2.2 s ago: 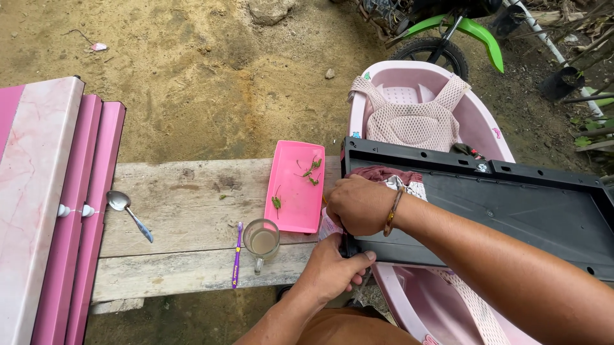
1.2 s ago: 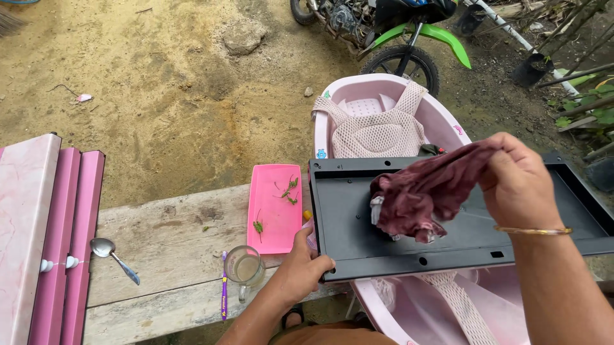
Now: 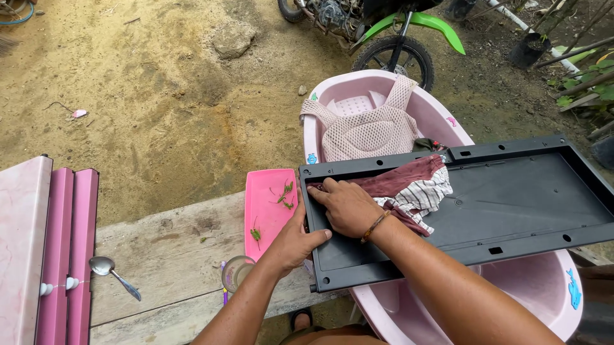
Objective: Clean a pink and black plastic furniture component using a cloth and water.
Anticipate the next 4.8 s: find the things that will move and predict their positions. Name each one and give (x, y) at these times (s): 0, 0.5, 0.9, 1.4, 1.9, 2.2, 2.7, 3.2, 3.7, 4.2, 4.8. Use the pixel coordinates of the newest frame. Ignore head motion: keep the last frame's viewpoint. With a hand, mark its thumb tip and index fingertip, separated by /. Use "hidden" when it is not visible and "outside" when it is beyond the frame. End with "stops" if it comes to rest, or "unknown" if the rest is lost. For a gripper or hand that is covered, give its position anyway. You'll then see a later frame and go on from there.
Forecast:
maroon and white striped cloth: (408, 192) (401, 198) (408, 194) (406, 194) (405, 192) (398, 205) (394, 206) (399, 205) (476, 206) (523, 233) (514, 239)
left hand: (328, 233)/(310, 194) (311, 208)/(301, 190) (316, 212)/(303, 194) (316, 209)/(305, 190) (310, 212)/(307, 199) (309, 208)/(304, 196) (311, 210)/(302, 196) (321, 218)/(306, 195) (316, 217)/(284, 199) (314, 218)/(289, 203) (316, 217)/(309, 205)
right hand: (330, 212)/(311, 188) (336, 234)/(317, 217) (329, 207)/(311, 191) (332, 207)/(311, 188) (337, 223)/(312, 203) (348, 261)/(319, 255) (343, 263)/(320, 268) (386, 260)/(367, 264) (459, 232)/(464, 227) (457, 259)/(455, 252) (450, 265)/(450, 255)

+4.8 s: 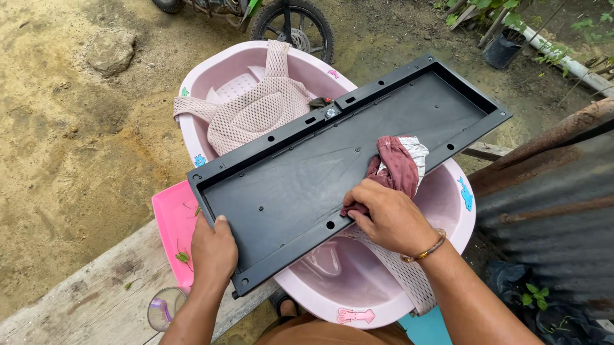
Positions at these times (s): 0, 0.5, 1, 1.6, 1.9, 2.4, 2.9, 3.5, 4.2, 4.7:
pink and black plastic panel: (357, 153) (363, 141) (373, 137) (355, 134) (341, 138) (327, 145) (332, 147) (326, 156) stops
maroon and white striped cloth: (395, 170) (402, 164) (408, 168) (392, 169) (377, 165) (370, 169) (362, 167) (349, 176) (326, 224) (315, 230)
left hand: (221, 218)/(213, 208) (213, 205)/(201, 189) (211, 218)/(193, 194) (208, 210)/(204, 195) (204, 211)/(198, 197) (206, 215)/(194, 198) (219, 218)/(211, 209) (310, 214)/(304, 205) (314, 216)/(319, 218) (298, 197)/(310, 217)
right hand: (351, 215)/(349, 207) (354, 215)/(351, 206) (356, 217)/(355, 209) (343, 223)/(345, 213) (322, 217)/(324, 206) (323, 221)/(323, 216) (329, 189)/(332, 191) (324, 193)/(326, 198) (328, 214)/(327, 203) (323, 240)/(309, 227)

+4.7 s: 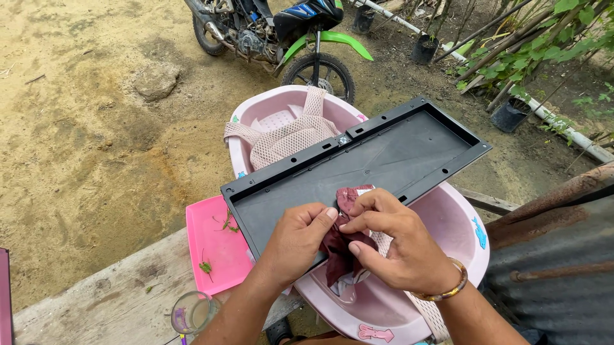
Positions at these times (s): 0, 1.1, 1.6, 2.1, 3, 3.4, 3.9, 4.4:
maroon and white striped cloth: (347, 240) (352, 229) (358, 213) (355, 227) (355, 227) (356, 227) (429, 292) (418, 301)
left hand: (332, 211)/(340, 230) (336, 220)/(338, 232) (330, 222)/(333, 236) (338, 223)/(340, 219) (341, 216)/(348, 213) (347, 215)/(352, 210) (421, 256)/(424, 239) (432, 335)/(419, 306)
right hand: (356, 247)/(348, 233) (348, 228)/(349, 220) (343, 238)/(337, 230) (354, 228)/(356, 223) (354, 225)/(348, 215) (358, 224)/(352, 210) (365, 190)/(367, 183) (351, 228)/(355, 227)

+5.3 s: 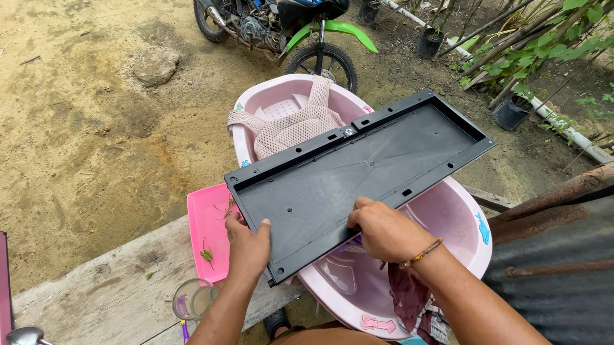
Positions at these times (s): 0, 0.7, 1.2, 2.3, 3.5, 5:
maroon and white striped cloth: (411, 292) (400, 289) (393, 283) (392, 244) (348, 194) (336, 200)
left hand: (263, 221)/(232, 212) (267, 233)/(261, 228) (267, 234)/(260, 228) (269, 235)/(260, 228) (265, 226)/(239, 206) (261, 233)/(237, 202)
right hand: (369, 232)/(350, 226) (358, 223)/(360, 218) (363, 223)/(360, 222) (379, 202)/(388, 218) (335, 177)/(352, 140) (333, 225)/(333, 218)

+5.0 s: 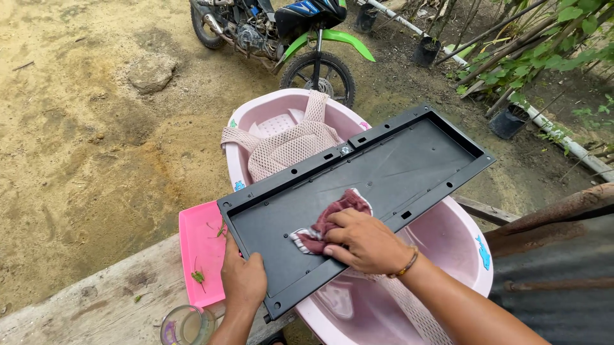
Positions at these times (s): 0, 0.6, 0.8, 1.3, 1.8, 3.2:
maroon and white striped cloth: (331, 222) (332, 217) (321, 222) (361, 192) (397, 180) (324, 231)
left hand: (253, 256)/(228, 223) (255, 254)/(232, 227) (255, 254)/(233, 227) (257, 252)/(234, 226) (261, 252)/(232, 232) (307, 292)/(285, 260)
right hand: (327, 250)/(328, 241) (305, 243)/(317, 230) (308, 250)/(312, 232) (328, 215)/(338, 193) (372, 198)/(379, 179) (317, 282)/(325, 255)

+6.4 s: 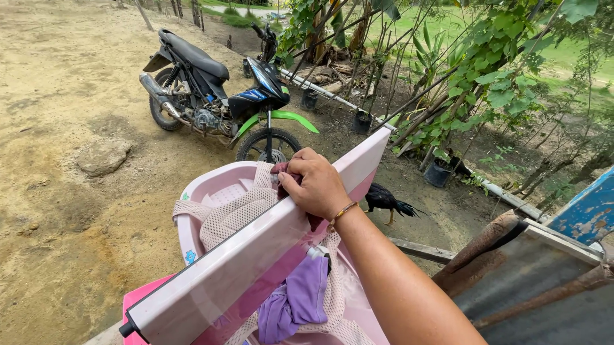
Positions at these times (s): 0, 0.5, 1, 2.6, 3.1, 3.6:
pink and black plastic panel: (288, 240) (290, 240) (283, 249) (333, 235) (331, 229) (300, 237)
maroon and white striped cloth: (290, 184) (291, 182) (292, 191) (381, 155) (412, 160) (340, 197)
right hand: (282, 176)/(290, 179) (284, 175)/(293, 178) (287, 186)/(294, 186) (391, 150)/(384, 153) (433, 145)/(427, 142) (323, 220)/(336, 198)

